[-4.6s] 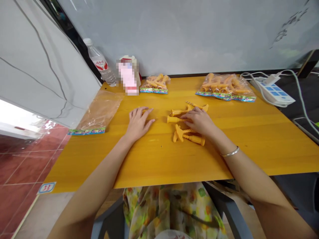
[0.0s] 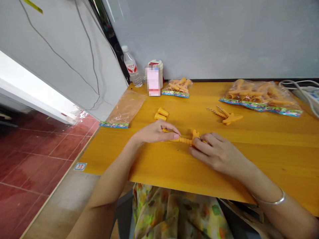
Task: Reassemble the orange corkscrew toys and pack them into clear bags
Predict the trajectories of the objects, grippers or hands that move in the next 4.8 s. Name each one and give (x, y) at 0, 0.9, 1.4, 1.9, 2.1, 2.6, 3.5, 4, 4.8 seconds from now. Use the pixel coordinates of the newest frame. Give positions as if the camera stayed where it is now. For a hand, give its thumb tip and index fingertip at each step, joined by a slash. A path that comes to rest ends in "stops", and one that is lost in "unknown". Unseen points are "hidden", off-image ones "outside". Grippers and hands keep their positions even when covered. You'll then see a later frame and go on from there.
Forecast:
orange corkscrew 3: (191, 141) (198, 134) (216, 117) (226, 121) (228, 122) (223, 121) stops
orange corkscrew 4: (196, 136) (196, 136) (196, 136) (196, 136) (196, 136) (196, 136) (200, 126) (212, 135) (220, 126)
orange corkscrew cap 3: (172, 137) (176, 134) (162, 121) (164, 127) (163, 127) (162, 127) (160, 125) stops
orange corkscrew cap 4: (221, 141) (221, 141) (221, 141) (221, 141) (221, 141) (221, 141) (181, 128) (162, 133) (152, 116)
left hand: (180, 137)/(180, 140) (186, 140)/(186, 130) (171, 122)/(172, 120) (166, 129)/(168, 126) (166, 129)/(167, 126) (171, 127)/(173, 122) (185, 131)/(188, 122) (171, 128)/(170, 135) (153, 114)/(153, 110)
right hand: (197, 149)/(193, 151) (204, 130)/(205, 130) (221, 122)/(222, 114) (224, 121)/(229, 113) (230, 121)/(234, 114) (215, 129)/(214, 125) (212, 121)/(201, 124) (214, 138)/(211, 144) (213, 129)/(216, 129)

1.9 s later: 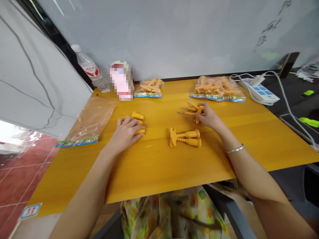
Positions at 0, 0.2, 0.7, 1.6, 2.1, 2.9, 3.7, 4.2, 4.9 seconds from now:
orange corkscrew 4: (177, 135) (177, 135) (177, 135) (173, 124) (185, 130) (192, 119) stops
orange corkscrew 5: (175, 140) (175, 140) (175, 140) (175, 140) (175, 140) (175, 140) (175, 129) (173, 131) (187, 138)
orange corkscrew cap 3: (140, 131) (139, 131) (137, 131) (133, 129) stops
orange corkscrew cap 4: (193, 134) (193, 134) (193, 134) (158, 129) (138, 138) (125, 122) (125, 125) stops
orange corkscrew cap 5: (194, 142) (194, 142) (194, 142) (194, 142) (194, 142) (194, 142) (172, 139) (159, 138) (129, 151)
left hand: (143, 133)/(144, 129) (143, 133)/(144, 129) (146, 130)/(148, 124) (160, 131)/(161, 122) (144, 132)/(146, 138) (126, 119)/(126, 115) (168, 145)/(161, 117) (164, 137)/(165, 131) (147, 148)/(150, 153)
right hand: (194, 114)/(197, 107) (199, 113)/(201, 106) (188, 123)/(187, 119) (181, 117)/(173, 122) (186, 132)/(185, 138) (187, 124)/(189, 123) (173, 136)/(171, 134) (178, 127)/(173, 125) (185, 142)/(186, 148)

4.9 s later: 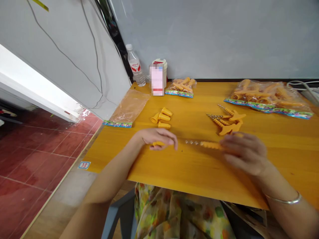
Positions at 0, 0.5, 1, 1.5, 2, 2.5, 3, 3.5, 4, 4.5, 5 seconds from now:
orange corkscrew 5: (220, 145) (211, 132) (212, 130) (212, 127) stops
orange corkscrew cap 5: (159, 143) (168, 125) (167, 130) (165, 129) stops
left hand: (176, 145)/(176, 150) (170, 127)/(175, 119) (169, 132)/(174, 127) (191, 152)/(195, 141) (200, 175)/(205, 156) (200, 177)/(203, 158) (202, 179)/(204, 162) (194, 164)/(204, 159) (193, 163)/(202, 159) (199, 183)/(203, 163) (198, 188)/(197, 162)
right hand: (218, 150)/(217, 156) (202, 139)/(206, 133) (206, 136)/(209, 130) (207, 131)/(205, 129) (200, 137)/(197, 135) (201, 140)/(199, 140) (200, 141)/(199, 141) (201, 141)/(198, 143) (200, 141)/(198, 144) (199, 140)/(198, 144) (202, 138)/(199, 138)

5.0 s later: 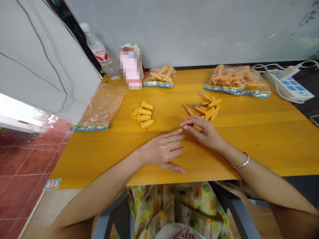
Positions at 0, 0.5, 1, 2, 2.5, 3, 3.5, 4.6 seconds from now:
left hand: (185, 177)/(182, 152) (187, 177)/(184, 153) (187, 178)/(184, 154) (187, 176)/(182, 154) (188, 177)/(183, 153) (177, 153)/(173, 137) (186, 170)/(178, 151) (187, 171)/(179, 152)
right hand: (184, 128)/(182, 128) (185, 132)/(182, 132) (184, 133)/(184, 134) (187, 134)/(184, 135) (185, 133)/(185, 136) (180, 139)/(181, 140) (184, 132)/(180, 131) (184, 130)/(182, 132)

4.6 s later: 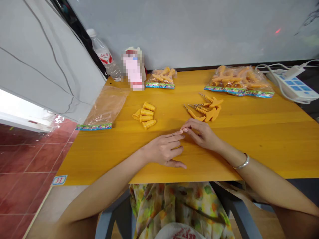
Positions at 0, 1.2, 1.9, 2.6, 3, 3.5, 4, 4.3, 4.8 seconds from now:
orange corkscrew 5: (195, 117) (195, 117) (196, 119) (190, 120) (203, 114) (195, 119) (184, 127) stops
orange corkscrew cap 5: (149, 124) (149, 124) (148, 123) (151, 123) (164, 126) (165, 129) stops
left hand: (188, 171)/(180, 152) (188, 169)/(179, 153) (157, 119)/(156, 110) (152, 126)/(149, 120) (170, 129)/(165, 123) (173, 130)/(174, 126) (174, 131)/(175, 129) (173, 133)/(174, 128) (172, 132)/(172, 127)
right hand: (185, 130)/(183, 132) (184, 129)/(181, 128) (198, 115)/(198, 115) (191, 126)/(186, 121) (207, 109)/(202, 111) (198, 115)/(191, 114) (191, 120)/(184, 109) (184, 128)/(185, 135) (184, 129)/(186, 138)

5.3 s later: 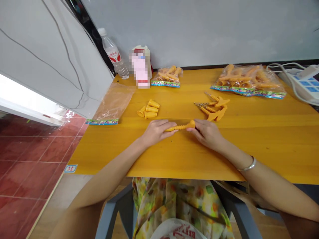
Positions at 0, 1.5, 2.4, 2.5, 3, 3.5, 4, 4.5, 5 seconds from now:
orange corkscrew 3: (215, 110) (215, 110) (215, 110) (215, 110) (215, 110) (215, 110) (216, 111) (209, 115) (207, 114)
orange corkscrew 4: (210, 114) (201, 114) (187, 123) (188, 125) (189, 125) (178, 124) (178, 130) stops
orange corkscrew 5: (187, 125) (186, 139) stops
orange corkscrew cap 3: (151, 115) (159, 117) (168, 126) (169, 126) (173, 126) (164, 125) (163, 133) stops
orange corkscrew cap 4: (141, 112) (141, 112) (141, 112) (141, 112) (141, 112) (141, 112) (142, 109) (143, 107) (144, 105)
orange corkscrew cap 5: (171, 129) (169, 138) stops
left hand: (177, 131)/(177, 126) (162, 119)/(160, 115) (176, 128)/(177, 123) (176, 128)/(177, 124) (175, 129)/(178, 121) (171, 127)/(173, 124) (164, 116)/(164, 113) (146, 116)/(147, 104) (150, 106)/(148, 100)
right hand: (188, 127)/(187, 130) (204, 117)/(203, 116) (193, 123)/(186, 114) (189, 126)/(187, 123) (191, 118)/(192, 135) (188, 131)/(185, 131) (211, 113)/(209, 108) (206, 109)/(205, 105) (200, 115)/(196, 109)

